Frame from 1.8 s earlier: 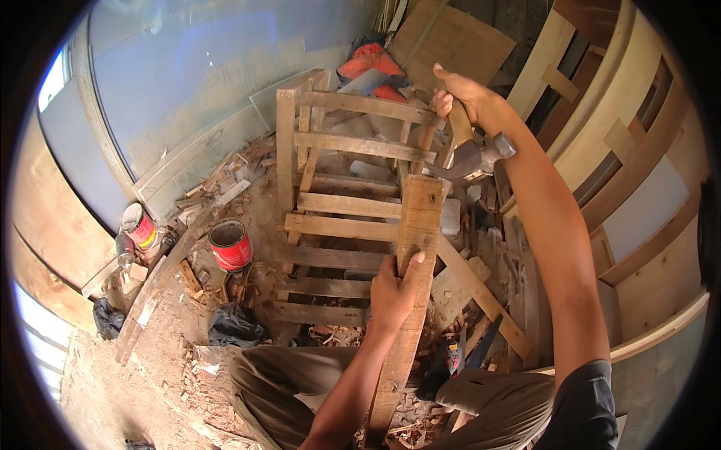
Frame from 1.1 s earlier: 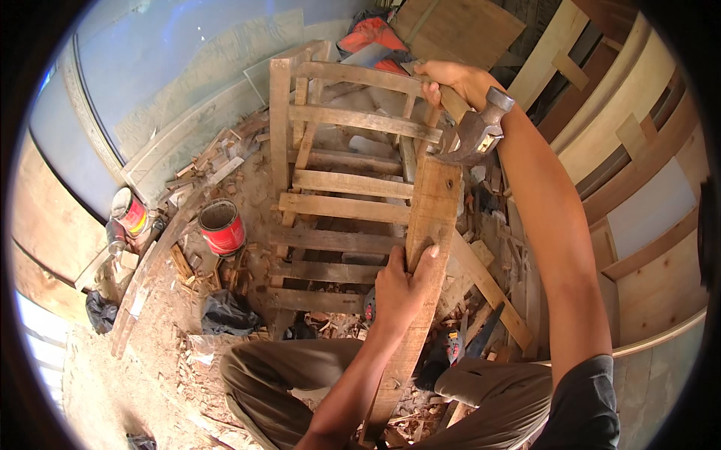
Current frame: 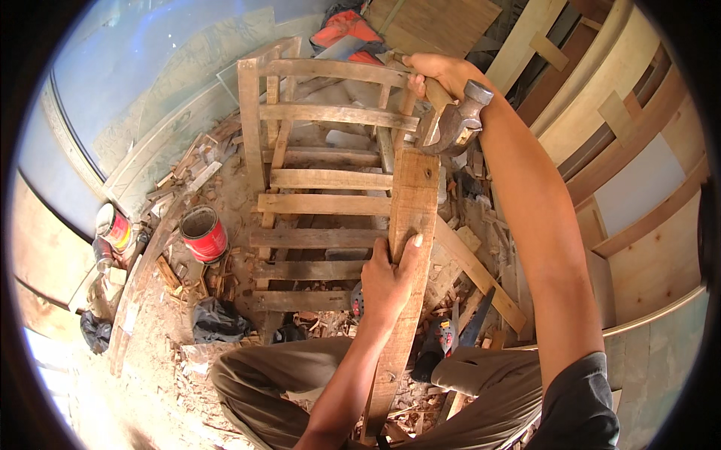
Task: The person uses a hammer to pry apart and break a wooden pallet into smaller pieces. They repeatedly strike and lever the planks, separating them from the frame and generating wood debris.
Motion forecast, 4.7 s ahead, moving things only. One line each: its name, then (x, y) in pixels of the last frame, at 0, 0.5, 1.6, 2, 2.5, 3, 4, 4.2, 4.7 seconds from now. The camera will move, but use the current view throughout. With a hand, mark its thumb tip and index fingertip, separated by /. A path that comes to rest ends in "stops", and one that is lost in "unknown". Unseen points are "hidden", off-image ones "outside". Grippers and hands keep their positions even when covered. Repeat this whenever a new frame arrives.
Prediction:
claw hammer with wooden handle: (444, 103) (432, 108) (424, 148) (456, 155) (446, 330) (486, 370) (461, 383) (438, 360) (426, 323)
long wooden plank: (406, 276) (406, 277) (389, 283) (406, 282) (380, 283) (361, 298) (370, 329) (350, 313) (361, 305)
left hand: (418, 238)/(399, 252) (421, 242)/(400, 255) (369, 227)/(379, 231) (383, 227)/(397, 238) (358, 224)/(390, 232) (345, 246)/(352, 251) (353, 292)/(343, 287) (336, 294)/(343, 295) (353, 285)/(366, 287)
right hand: (406, 59)/(414, 73) (408, 70)/(411, 80) (439, 57)/(434, 70) (481, 77)/(470, 94) (460, 306)/(456, 319) (523, 361)/(510, 377) (461, 339)/(468, 353) (440, 325)/(443, 334) (420, 323)/(419, 321)

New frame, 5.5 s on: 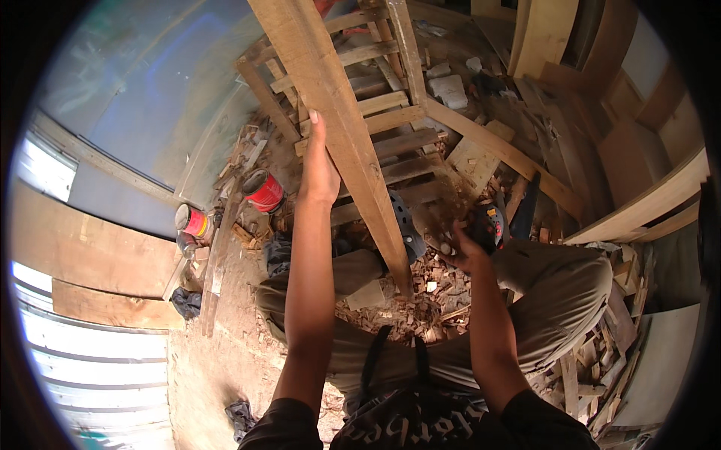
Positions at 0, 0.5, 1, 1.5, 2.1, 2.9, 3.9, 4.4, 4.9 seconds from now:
claw hammer with wooden handle: (437, 234) (431, 212) (430, 188) (443, 214) (403, 192) (389, 185) (417, 195) (415, 201) (412, 188)
long wooden plank: (347, 141) (321, 126) (335, 126) (343, 122) (339, 130) (330, 134) (320, 139) stops
left hand: (310, 111)/(337, 107) (277, 72)/(318, 81) (302, 56)/(331, 74) (316, 50)/(339, 71) (313, 59)/(330, 76) (293, 67)/(321, 82) (280, 76)/(308, 87) (275, 79)/(305, 88) (268, 85)/(305, 92)
right hand: (453, 221)/(447, 229) (434, 212)/(426, 216) (416, 223)/(420, 211) (408, 228)/(419, 216) (404, 209)/(410, 204) (388, 209)/(402, 202) (407, 209)/(412, 207) (402, 211)/(405, 201) (408, 203)/(406, 213)

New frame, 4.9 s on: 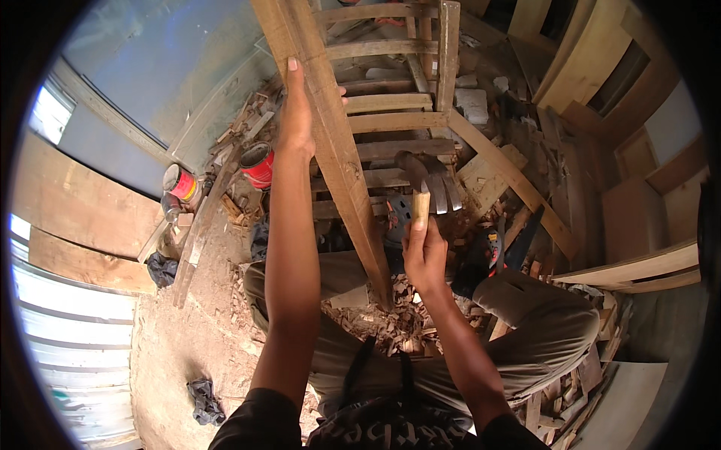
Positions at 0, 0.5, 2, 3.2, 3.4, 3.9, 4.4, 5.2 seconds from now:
claw hammer with wooden handle: (421, 205) (411, 214) (441, 191) (414, 182) (408, 176) (403, 182) (403, 199) (397, 177)
long wooden plank: (332, 137) (331, 143) (340, 141) (333, 145) (340, 138) (343, 139) (340, 140) (348, 132)
left hand: (292, 61)/(326, 77) (272, 73)/(337, 80) (296, 61)/(335, 76) (287, 65)/(332, 78) (296, 61)/(344, 73) (299, 61)/(353, 75) (295, 61)/(348, 73) (307, 54)/(355, 69)
right hand: (416, 220)/(409, 228) (394, 217)/(401, 215) (428, 203)/(434, 197) (401, 196)/(420, 164) (395, 195)/(412, 153) (401, 197)/(404, 156) (405, 216)/(404, 180) (397, 194)/(399, 162)

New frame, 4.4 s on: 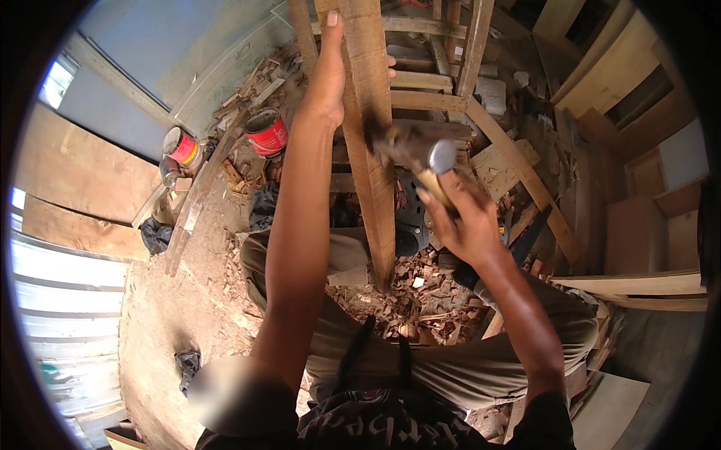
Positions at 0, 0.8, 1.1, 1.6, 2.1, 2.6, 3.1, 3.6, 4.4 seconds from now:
claw hammer with wooden handle: (429, 178) (425, 154) (432, 158) (446, 164) (437, 170) (444, 172) (455, 154) (428, 159) (434, 163)
long wooden plank: (366, 107) (375, 100) (381, 102) (367, 110) (374, 106) (368, 106) (365, 104) (363, 103) (376, 107)
left hand: (329, 16)/(381, 39) (343, 10)/(389, 36) (349, 10)/(395, 35) (329, 16)/(385, 40) (340, 18)/(386, 40) (336, 15)/(377, 40) (327, 17)/(373, 39) (331, 18)/(374, 42) (344, 4)/(393, 27)
right hand: (428, 196)/(434, 158) (422, 172)/(429, 139) (428, 178)/(434, 140) (435, 182)/(452, 167) (424, 172)/(419, 187) (435, 172)/(430, 193) (451, 149)/(439, 170) (421, 156)/(409, 176) (423, 175)/(438, 157)

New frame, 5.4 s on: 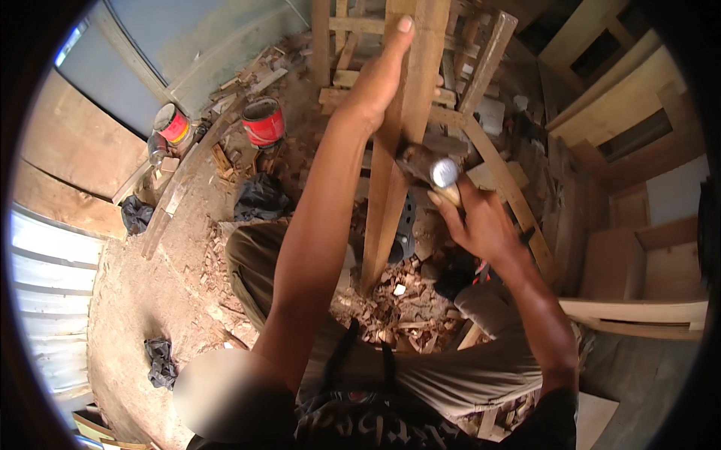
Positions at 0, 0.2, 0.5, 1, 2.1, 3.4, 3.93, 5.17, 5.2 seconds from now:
claw hammer with wooden handle: (444, 188) (443, 192) (455, 195) (445, 241) (443, 212) (469, 205) (463, 199) (448, 224) (456, 222)
long wooden plank: (404, 112) (402, 115) (405, 121) (381, 119) (374, 108) (425, 117) (421, 121) (339, 122) (337, 122)
left hand: (404, 24)/(430, 51) (399, 21)/(426, 46) (410, 23)/(424, 33) (347, 32)/(408, 68) (354, 24)/(403, 59) (432, 33)/(453, 64) (437, 35)/(451, 65) (293, 46)/(362, 66) (292, 46)/(358, 66)
right hand: (440, 202)/(451, 182) (436, 202)/(450, 184) (440, 203)/(451, 191) (442, 230)/(434, 242) (436, 224)/(442, 218) (463, 218)/(474, 208) (453, 210)/(464, 197) (417, 226)/(424, 232) (425, 225)/(430, 236)

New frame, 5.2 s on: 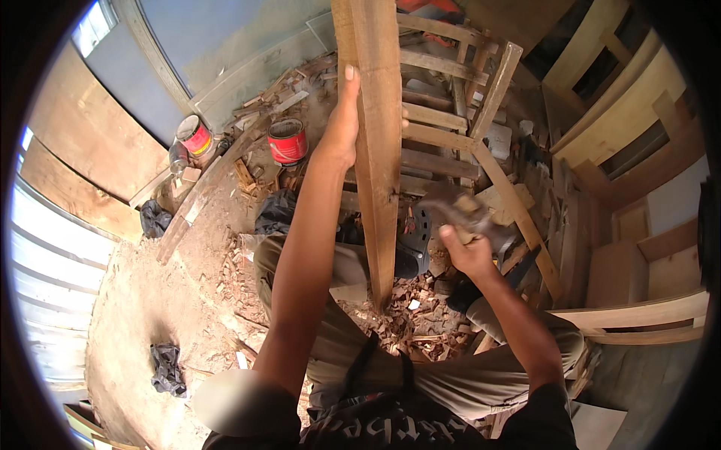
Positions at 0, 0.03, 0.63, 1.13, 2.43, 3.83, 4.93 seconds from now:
claw hammer with wooden handle: (466, 228) (474, 226) (459, 211) (449, 237) (437, 218) (543, 263) (486, 267)
long wooden plank: (379, 135) (376, 135) (402, 130) (420, 134) (394, 141) (393, 175) (413, 210)
left hand: (346, 65)/(397, 88) (345, 65)/(393, 88) (387, 54)/(421, 85) (387, 60)/(444, 96) (365, 105)/(405, 122) (316, 163)/(328, 138) (398, 196)/(387, 203)
right hand: (440, 229)/(446, 236) (448, 228)/(451, 239) (444, 221)/(452, 211) (439, 248)/(441, 231) (438, 240)/(448, 235) (534, 264)/(534, 281) (481, 271)/(478, 286)

